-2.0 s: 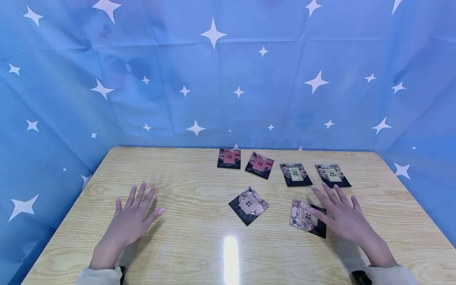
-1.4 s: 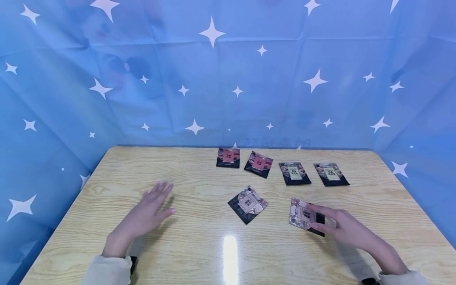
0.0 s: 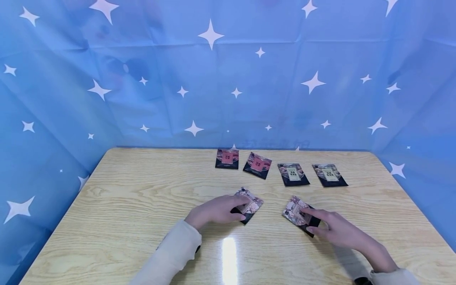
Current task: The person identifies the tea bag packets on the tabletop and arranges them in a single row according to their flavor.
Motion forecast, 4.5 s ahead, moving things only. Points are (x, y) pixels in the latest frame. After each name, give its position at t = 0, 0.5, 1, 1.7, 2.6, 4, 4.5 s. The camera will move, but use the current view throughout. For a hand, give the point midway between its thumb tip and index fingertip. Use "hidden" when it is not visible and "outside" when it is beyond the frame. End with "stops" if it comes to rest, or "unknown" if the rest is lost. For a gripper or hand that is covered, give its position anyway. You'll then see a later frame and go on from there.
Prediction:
pale pink tea packet: (246, 205) (232, 202) (230, 202) (195, 199) (155, 202) stops
pale pink tea packet: (301, 216) (301, 215) (301, 216) (300, 215) (301, 215) (295, 213) (291, 211)
left hand: (253, 210) (239, 202) (239, 202) (205, 198) (164, 202) (157, 201) (158, 200)
right hand: (309, 219) (308, 218) (308, 218) (308, 218) (309, 218) (300, 218) (296, 217)

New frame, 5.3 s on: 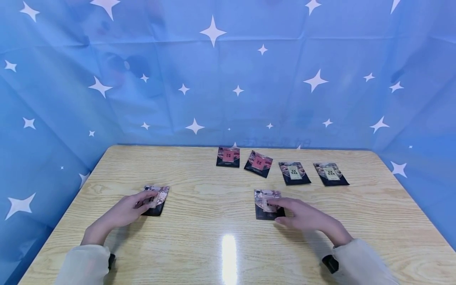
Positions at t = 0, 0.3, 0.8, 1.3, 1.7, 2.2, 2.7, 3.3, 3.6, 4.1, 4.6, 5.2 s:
pale pink tea packet: (269, 204) (258, 203) (240, 201) (219, 201) (204, 202) (191, 202) (187, 202) stops
right hand: (276, 210) (264, 207) (247, 204) (225, 206) (210, 207) (196, 208) (191, 208) (191, 207) (191, 204) (206, 194) (227, 185) (237, 174)

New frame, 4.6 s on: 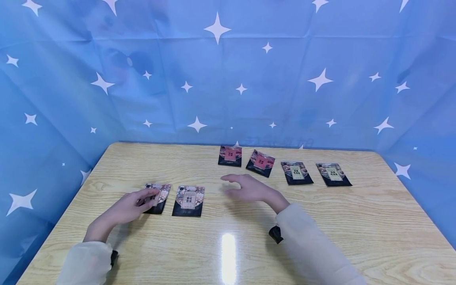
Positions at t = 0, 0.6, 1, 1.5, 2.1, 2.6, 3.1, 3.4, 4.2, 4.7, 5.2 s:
red tea packet: (230, 156) (230, 156) (230, 156) (230, 156) (230, 161) (228, 172) (227, 179) (227, 180) (228, 185) (226, 198) (223, 204)
right hand: (229, 184) (239, 174) (240, 168) (239, 168) (240, 175) (238, 189) (237, 187) (237, 181) (236, 193) (235, 206) (233, 213)

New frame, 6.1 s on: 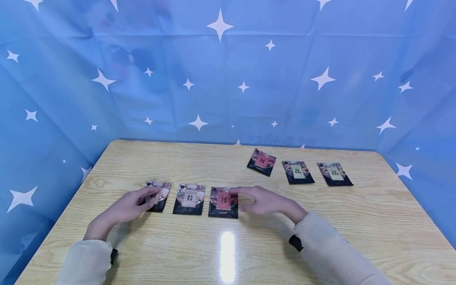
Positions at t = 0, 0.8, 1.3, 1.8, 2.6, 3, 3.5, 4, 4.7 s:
red tea packet: (261, 162) (261, 162) (262, 162) (261, 165) (262, 185) (261, 198) (259, 205) stops
right hand: (239, 200) (268, 168) (266, 165) (266, 169) (270, 192) (269, 206) (268, 215) (268, 213) (276, 202)

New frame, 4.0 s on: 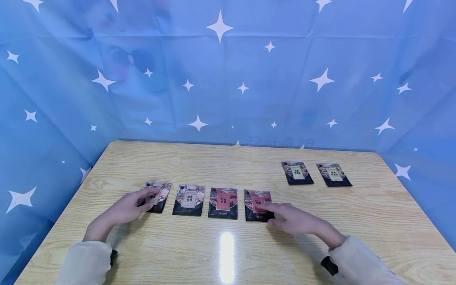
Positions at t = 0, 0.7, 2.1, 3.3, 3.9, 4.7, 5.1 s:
green tea packet: (297, 173) (297, 173) (297, 172) (297, 187) (295, 199) (294, 207) (294, 207)
right hand: (267, 214) (276, 203) (303, 171) (302, 186) (301, 198) (300, 207) (299, 207)

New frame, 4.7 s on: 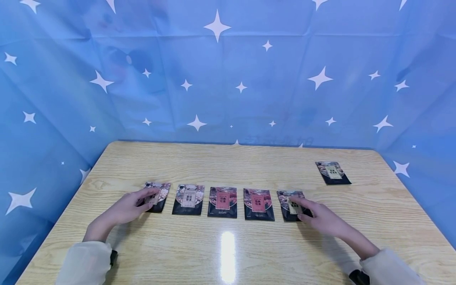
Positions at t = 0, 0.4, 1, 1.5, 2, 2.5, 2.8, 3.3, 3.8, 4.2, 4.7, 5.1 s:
green tea packet: (333, 173) (333, 173) (333, 173) (333, 173) (333, 173) (333, 173) (333, 173) (333, 173) (332, 173) (333, 174) (333, 179) (332, 187)

